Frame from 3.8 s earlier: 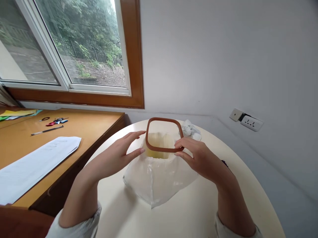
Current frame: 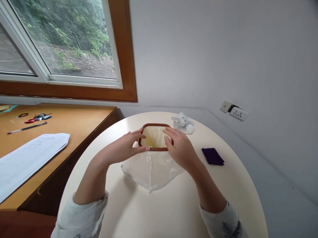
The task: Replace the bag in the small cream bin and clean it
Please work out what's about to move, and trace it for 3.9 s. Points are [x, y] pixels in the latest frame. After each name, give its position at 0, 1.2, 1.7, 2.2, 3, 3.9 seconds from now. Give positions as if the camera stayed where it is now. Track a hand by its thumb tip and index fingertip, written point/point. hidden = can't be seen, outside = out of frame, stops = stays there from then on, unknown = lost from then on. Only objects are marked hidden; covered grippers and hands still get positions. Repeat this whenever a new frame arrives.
brown bin rim ring: [156, 137] [193, 128] [196, 127] [198, 127] [207, 126] [207, 128]
small cream bin lined with a translucent bag: [155, 161] [190, 150] [195, 148] [199, 146] [206, 148] [206, 149]
dark purple cloth: [213, 157] [213, 157] [222, 156] [231, 167] [234, 173] [233, 176]
left hand: [150, 148]/[149, 139] [148, 156]/[152, 139] unknown
right hand: [167, 138]/[162, 132] [223, 141]/[217, 134] [218, 160]/[211, 158] [232, 174]/[226, 171] [235, 177]/[227, 169] [168, 179]/[165, 163]

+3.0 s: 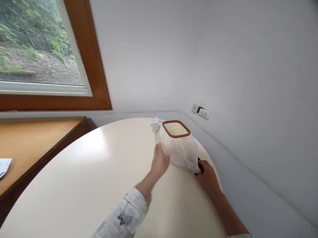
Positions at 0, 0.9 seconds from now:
left hand: [168, 156]/[161, 143] [122, 197]/[126, 174]
right hand: [201, 170]/[196, 164] [142, 187]/[139, 171]

